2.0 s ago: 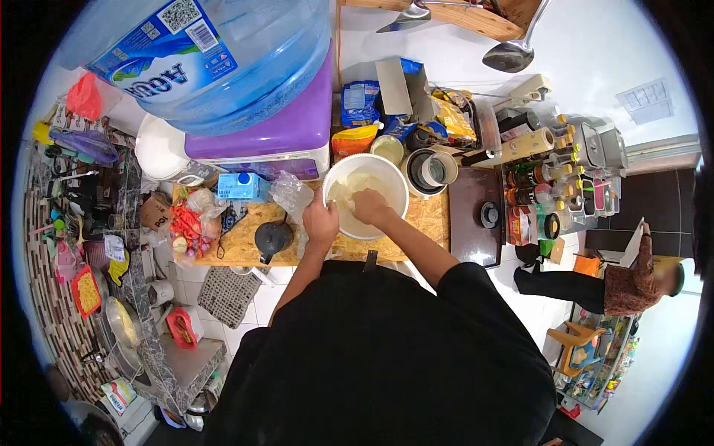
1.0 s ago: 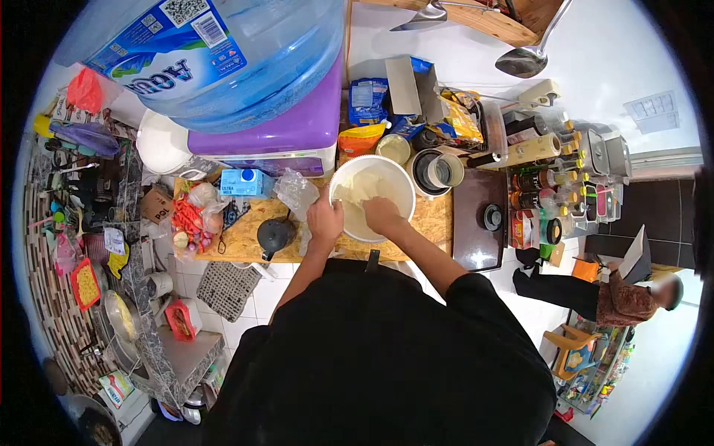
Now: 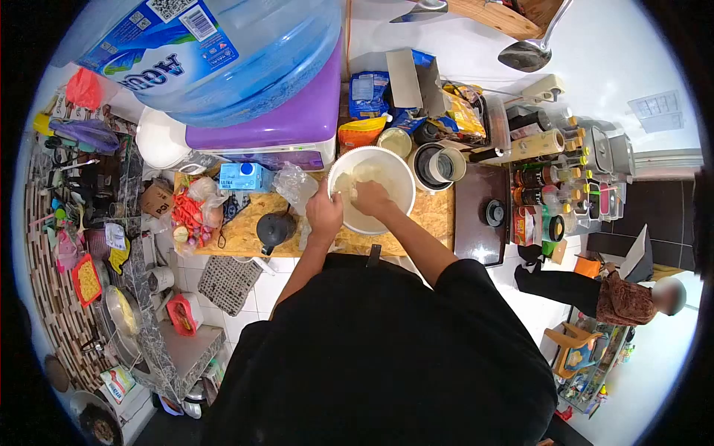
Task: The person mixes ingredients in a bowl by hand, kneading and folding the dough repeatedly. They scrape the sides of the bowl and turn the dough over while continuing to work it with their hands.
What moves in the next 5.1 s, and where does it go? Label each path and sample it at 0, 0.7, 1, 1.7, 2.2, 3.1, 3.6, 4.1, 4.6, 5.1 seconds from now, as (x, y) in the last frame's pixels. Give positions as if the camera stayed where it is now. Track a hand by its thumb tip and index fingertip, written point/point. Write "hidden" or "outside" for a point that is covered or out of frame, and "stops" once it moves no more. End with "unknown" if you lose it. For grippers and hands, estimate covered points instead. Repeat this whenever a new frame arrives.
right hand: (355, 198)/(358, 188) (354, 188)/(356, 172) (348, 195)/(359, 170) (355, 188)/(360, 175) (357, 195)/(358, 186) (344, 194)/(350, 174) (367, 217)/(370, 213) (348, 190)/(357, 166) (368, 204)/(370, 204) (345, 204)/(352, 183)

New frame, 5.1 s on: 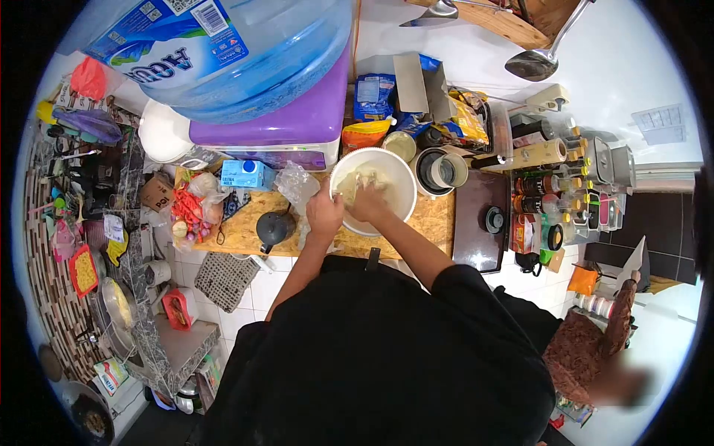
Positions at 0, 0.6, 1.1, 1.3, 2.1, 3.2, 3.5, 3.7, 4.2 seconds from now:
right hand: (346, 205)/(354, 184) (361, 204)/(365, 195) (349, 220)/(358, 213) (343, 208)/(354, 186) (356, 210)/(364, 203) (345, 195)/(353, 170) (351, 206)/(360, 178) (364, 208)/(364, 190) (364, 214)/(369, 210)

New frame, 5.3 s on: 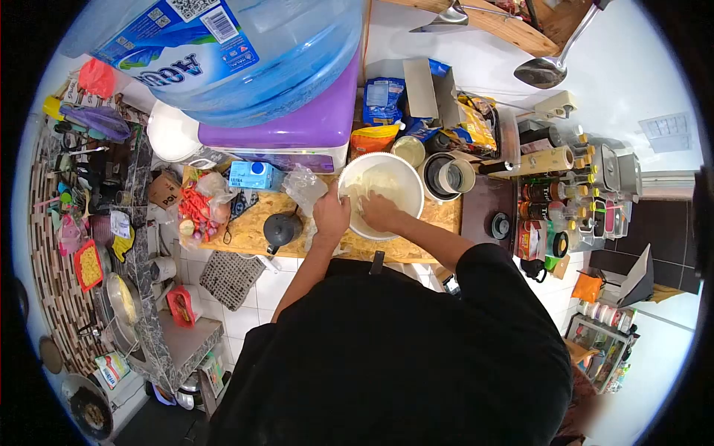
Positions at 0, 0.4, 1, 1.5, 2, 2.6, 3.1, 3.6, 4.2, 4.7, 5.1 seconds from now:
right hand: (361, 211)/(364, 197) (355, 190)/(361, 170) (359, 195)/(364, 179) (368, 212)/(366, 198) (349, 191)/(362, 175) (371, 211)/(372, 199) (358, 208)/(359, 189) (372, 209)/(381, 204) (355, 194)/(362, 197) (378, 191)/(384, 198) (359, 207)/(365, 211)

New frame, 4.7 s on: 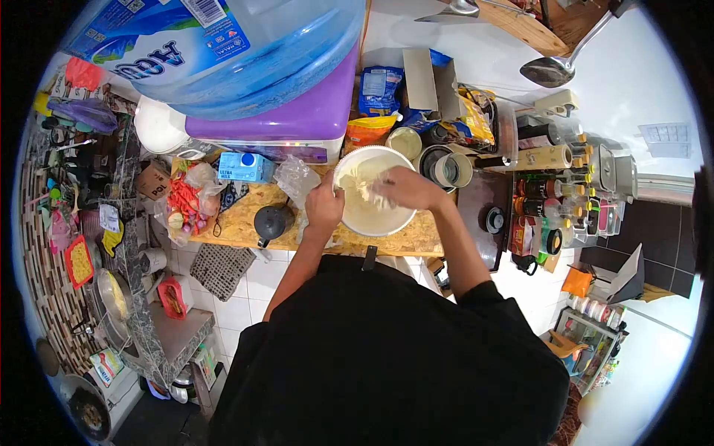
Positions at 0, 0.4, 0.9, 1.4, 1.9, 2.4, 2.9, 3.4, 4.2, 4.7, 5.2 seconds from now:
right hand: (373, 185)/(380, 192) (353, 199)/(359, 203) (353, 202)/(352, 182) (348, 191)/(356, 179) (353, 181)/(358, 168) (360, 213)/(365, 200) (350, 177)/(359, 167) (354, 217)/(360, 200) (351, 185)/(359, 177) (352, 198)/(359, 188) (350, 181)/(356, 166)

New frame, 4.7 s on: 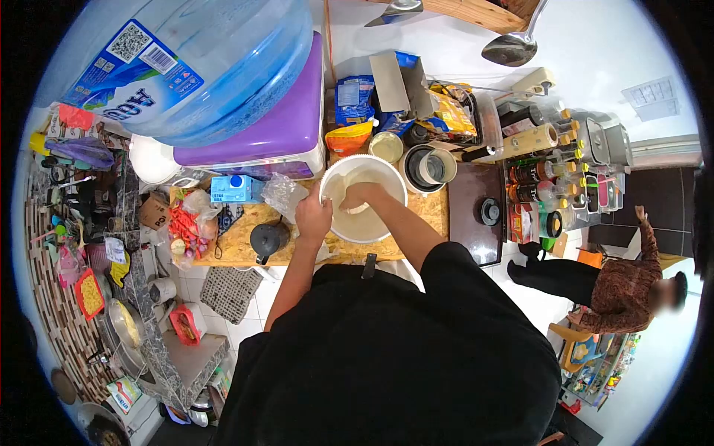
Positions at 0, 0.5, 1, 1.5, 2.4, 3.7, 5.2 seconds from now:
right hand: (342, 208)/(349, 197) (339, 191)/(343, 176) (337, 203)/(346, 189) (345, 199)/(345, 183) (347, 212)/(350, 200) (346, 209)/(357, 202) (340, 211)/(343, 188)

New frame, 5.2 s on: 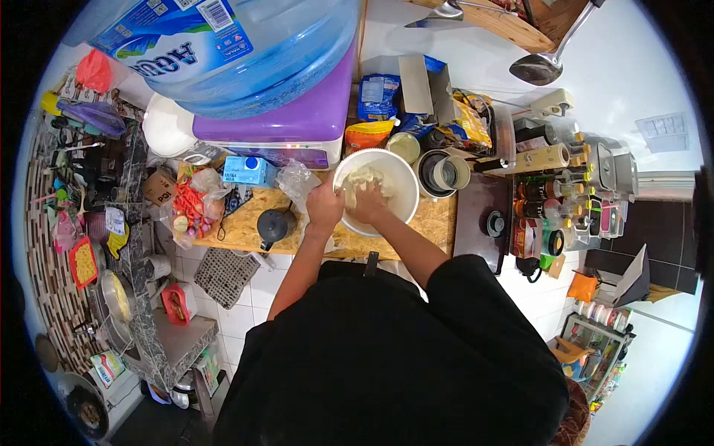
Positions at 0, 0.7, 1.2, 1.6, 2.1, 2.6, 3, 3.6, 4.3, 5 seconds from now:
right hand: (351, 206)/(355, 184) (346, 181)/(362, 165) (353, 205)/(361, 195) (343, 199)/(364, 172) (357, 188)/(364, 174) (361, 180)/(362, 158) (350, 207)/(360, 185) (364, 186)/(365, 178) (359, 189)/(357, 189) (380, 178)/(375, 165)

